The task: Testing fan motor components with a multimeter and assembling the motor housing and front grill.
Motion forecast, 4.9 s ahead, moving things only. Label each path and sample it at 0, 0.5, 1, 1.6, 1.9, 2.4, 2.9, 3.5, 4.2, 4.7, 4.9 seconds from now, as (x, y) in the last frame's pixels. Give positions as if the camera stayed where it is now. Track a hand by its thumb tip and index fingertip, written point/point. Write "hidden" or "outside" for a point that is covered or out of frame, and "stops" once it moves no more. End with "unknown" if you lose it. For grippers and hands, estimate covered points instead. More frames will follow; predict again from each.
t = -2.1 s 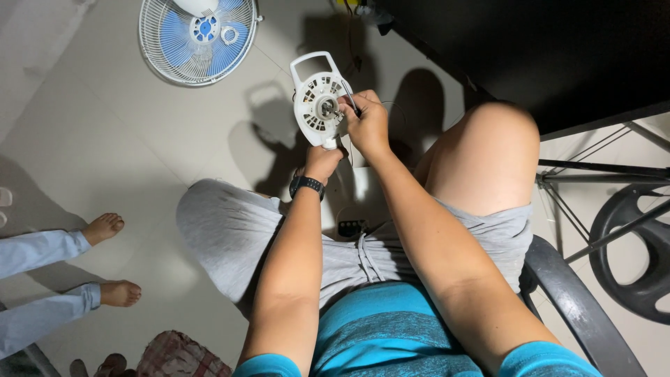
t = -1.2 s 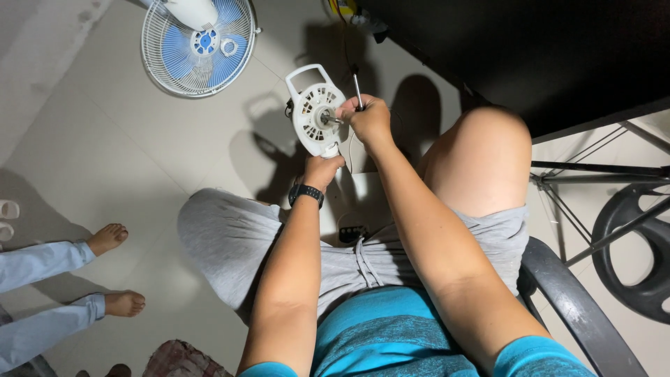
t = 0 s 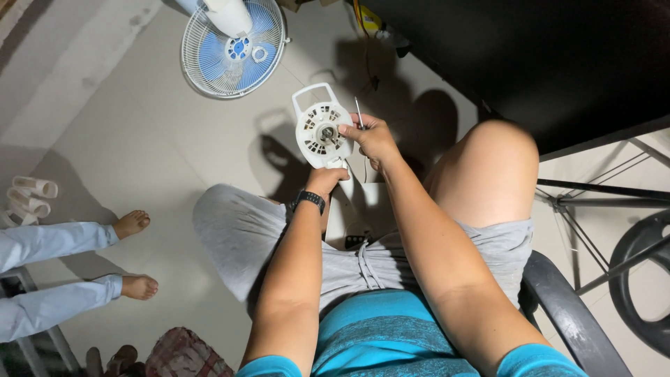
black-handled screwdriver: (360, 117) (371, 123) (371, 138) (360, 144) (359, 146) (351, 141) (351, 137) (349, 137) stops
left hand: (347, 178)/(341, 162) (353, 178)/(343, 164) (355, 166)/(345, 155) (353, 159)/(338, 153) (353, 160)/(338, 153) (356, 160)/(343, 153) (354, 157)/(343, 150) (349, 152)/(341, 149) (346, 158)/(338, 155) stops
right hand: (339, 129)/(345, 120) (368, 131)/(368, 116) (378, 152)/(370, 140) (367, 154)/(360, 145) (366, 156)/(359, 147) (362, 152)/(352, 144) (366, 142)/(364, 137) (360, 142)/(368, 145) (355, 144)/(368, 152) (357, 152)/(364, 142) (357, 144)/(367, 150)

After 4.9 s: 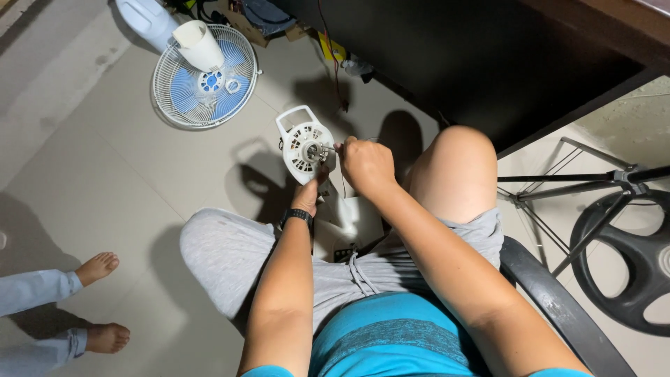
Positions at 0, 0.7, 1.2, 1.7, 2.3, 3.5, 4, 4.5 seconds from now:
left hand: (331, 167)/(321, 166) (332, 168)/(322, 165) (333, 170)/(320, 164) (335, 168)/(323, 165) (332, 167)/(323, 167) (319, 166)/(309, 169) (307, 184)/(299, 182) (335, 157)/(324, 159)
right hand: (344, 150)/(354, 156) (342, 153)/(353, 158) (343, 157)/(352, 153) (344, 152)/(351, 152) (343, 151)/(347, 155) (339, 145)/(339, 141) (330, 147)/(330, 150) (335, 148)/(334, 145)

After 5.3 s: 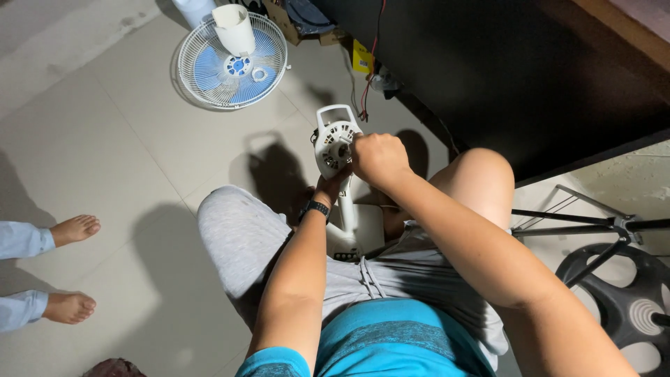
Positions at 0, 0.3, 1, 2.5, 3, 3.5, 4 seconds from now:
right hand: (360, 150)/(367, 152) (361, 153)/(367, 149) (375, 159)/(379, 160) (381, 160)/(382, 163) (381, 162)/(380, 165) (369, 170)/(366, 167) (373, 160)/(370, 160)

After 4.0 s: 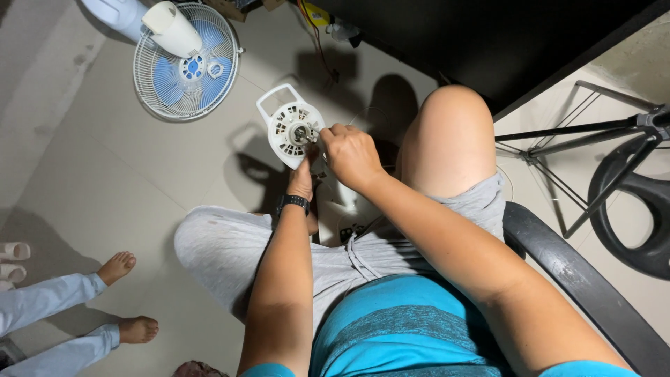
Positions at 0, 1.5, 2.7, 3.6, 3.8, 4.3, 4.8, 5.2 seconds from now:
white fan body with motor housing: (295, 133) (281, 140) (300, 148) (295, 124) (295, 123) (281, 134) stops
black-handled screwdriver: (317, 133) (324, 127) hidden (300, 81) (298, 108) (297, 100) (291, 101) (290, 114)
left hand: (318, 146)/(309, 144) (311, 142)/(306, 146) (321, 157)/(317, 148) (335, 145)/(324, 137) (331, 155)/(323, 141) (282, 123)/(271, 101) (284, 127)/(285, 121) (276, 127)/(272, 124)
right hand: (331, 139)/(329, 140) (329, 129)/(334, 128) outside (302, 96)/(299, 97) (297, 120)/(295, 121) (293, 116)/(290, 116) (289, 121)/(285, 119) (278, 132)/(276, 125)

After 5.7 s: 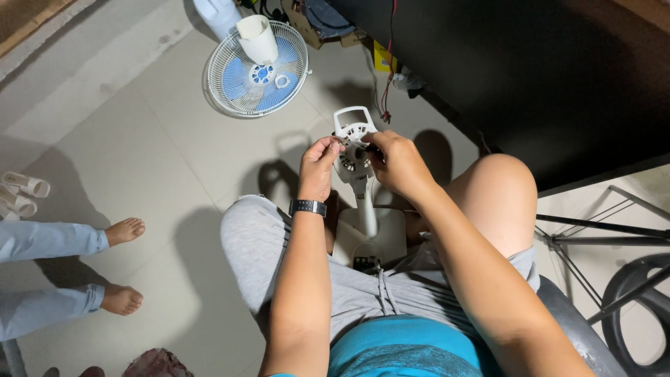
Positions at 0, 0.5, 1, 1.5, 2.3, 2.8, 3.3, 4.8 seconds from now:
right hand: (371, 156)/(363, 142) (377, 158)/(369, 150) (372, 165)/(368, 159) (368, 171)/(366, 161) (373, 162)/(371, 157) (374, 162)/(371, 154) (366, 161)/(366, 161) (370, 152)/(382, 159)

